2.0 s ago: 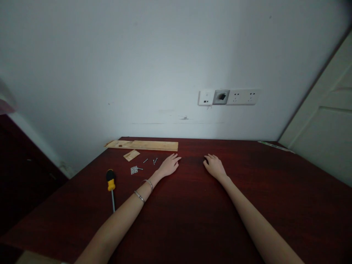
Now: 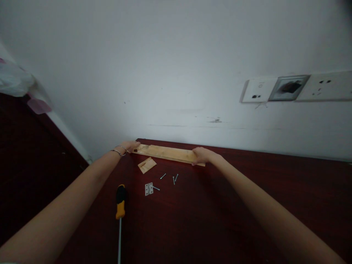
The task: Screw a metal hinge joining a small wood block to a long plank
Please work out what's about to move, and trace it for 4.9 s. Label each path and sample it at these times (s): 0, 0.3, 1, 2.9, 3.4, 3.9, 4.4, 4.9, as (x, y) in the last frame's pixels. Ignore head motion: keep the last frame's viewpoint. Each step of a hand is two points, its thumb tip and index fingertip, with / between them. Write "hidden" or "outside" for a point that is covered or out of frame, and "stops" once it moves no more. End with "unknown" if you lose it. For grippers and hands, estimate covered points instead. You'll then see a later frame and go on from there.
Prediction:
long wooden plank: (165, 153) (166, 153) (173, 155) hidden (243, 212) (249, 217) (250, 215) (247, 187)
right hand: (194, 166)/(194, 157) (194, 166)/(194, 157) (205, 194)/(209, 175) unknown

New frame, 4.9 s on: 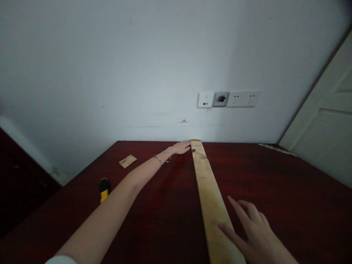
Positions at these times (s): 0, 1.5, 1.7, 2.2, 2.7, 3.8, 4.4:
small wood block: (128, 161) (129, 162) (129, 163) (128, 163) (129, 163) (185, 175) (186, 175)
left hand: (190, 149)/(192, 145) (128, 171)/(121, 166) (128, 171)/(120, 168) (125, 171)/(122, 167) (123, 171)/(122, 164) (176, 183)/(178, 170) (177, 183)/(179, 171)

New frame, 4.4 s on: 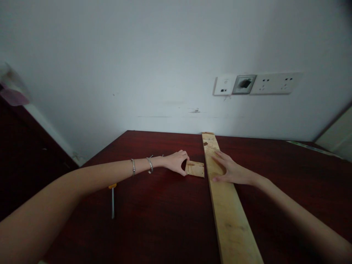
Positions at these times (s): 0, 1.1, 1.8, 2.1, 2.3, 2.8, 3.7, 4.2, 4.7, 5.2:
left hand: (186, 176)/(188, 164) (186, 178)/(187, 164) (187, 178)/(187, 164) (186, 178)/(188, 164) (186, 178)/(188, 164) (187, 179)/(189, 163) (189, 179)/(190, 163) (190, 178)/(190, 164) (189, 175)/(190, 158) (149, 155)/(151, 154)
right hand: (213, 180)/(211, 156) (214, 181)/(213, 157) (214, 181)/(214, 157) (214, 180)/(213, 157) (214, 180)/(213, 157) (214, 180)/(213, 156) (214, 180)/(213, 156) (214, 180)/(212, 157) (214, 180)/(213, 157) (205, 169)/(205, 152)

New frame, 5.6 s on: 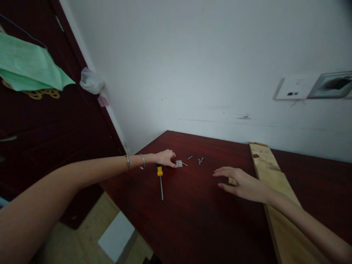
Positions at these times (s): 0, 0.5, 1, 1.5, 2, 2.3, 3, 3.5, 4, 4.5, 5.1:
metal hinge: (179, 164) (180, 164) (181, 163) (180, 163) (183, 159) (206, 154) (272, 148) (272, 153) (269, 158) (277, 160) (273, 160)
left hand: (177, 168)/(175, 160) (180, 168)/(178, 163) (181, 167)/(178, 163) (181, 168)/(178, 163) (182, 164)/(182, 157) (204, 160)/(206, 151) (276, 157)/(276, 143) (274, 163)/(276, 149) (269, 165)/(275, 152) (275, 160)/(275, 143) (275, 165)/(268, 164)
right hand: (220, 184)/(214, 177) (227, 196)/(219, 187) (232, 199)/(222, 187) (232, 199)/(222, 187) (235, 197)/(225, 185) (248, 183)/(237, 177) (286, 156)/(281, 153) (283, 158)/(278, 154) (277, 161)/(270, 156) (281, 161)/(279, 158) (281, 160)/(280, 158)

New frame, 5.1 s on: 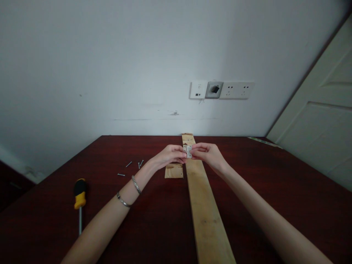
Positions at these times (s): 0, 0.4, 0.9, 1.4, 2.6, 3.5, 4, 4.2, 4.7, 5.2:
left hand: (188, 156)/(186, 155) (187, 153)/(183, 155) (186, 154)/(183, 154) (187, 154)/(185, 156) (186, 149)/(186, 152) (189, 153)/(188, 151) (188, 151)/(186, 146) (189, 155)/(189, 141) (191, 157)/(191, 142) (189, 155)/(188, 143)
right hand: (190, 152)/(191, 149) (190, 152)/(192, 150) (190, 152)/(191, 149) (188, 154)/(187, 149) (189, 152)/(187, 147) (186, 155)/(184, 148) (189, 151)/(186, 148) stops

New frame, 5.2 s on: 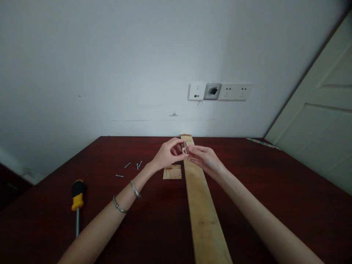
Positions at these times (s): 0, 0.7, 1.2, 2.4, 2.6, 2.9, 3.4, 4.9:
left hand: (187, 157)/(186, 144) (185, 158)/(188, 146) (185, 158)/(189, 148) (186, 157)/(185, 156) stops
right hand: (189, 148)/(187, 149) (188, 151)/(187, 148) (185, 156)/(187, 149) (187, 154)/(188, 153) (186, 154)/(188, 153) (187, 153)/(188, 153) (186, 153)/(188, 151) (188, 150)/(189, 151)

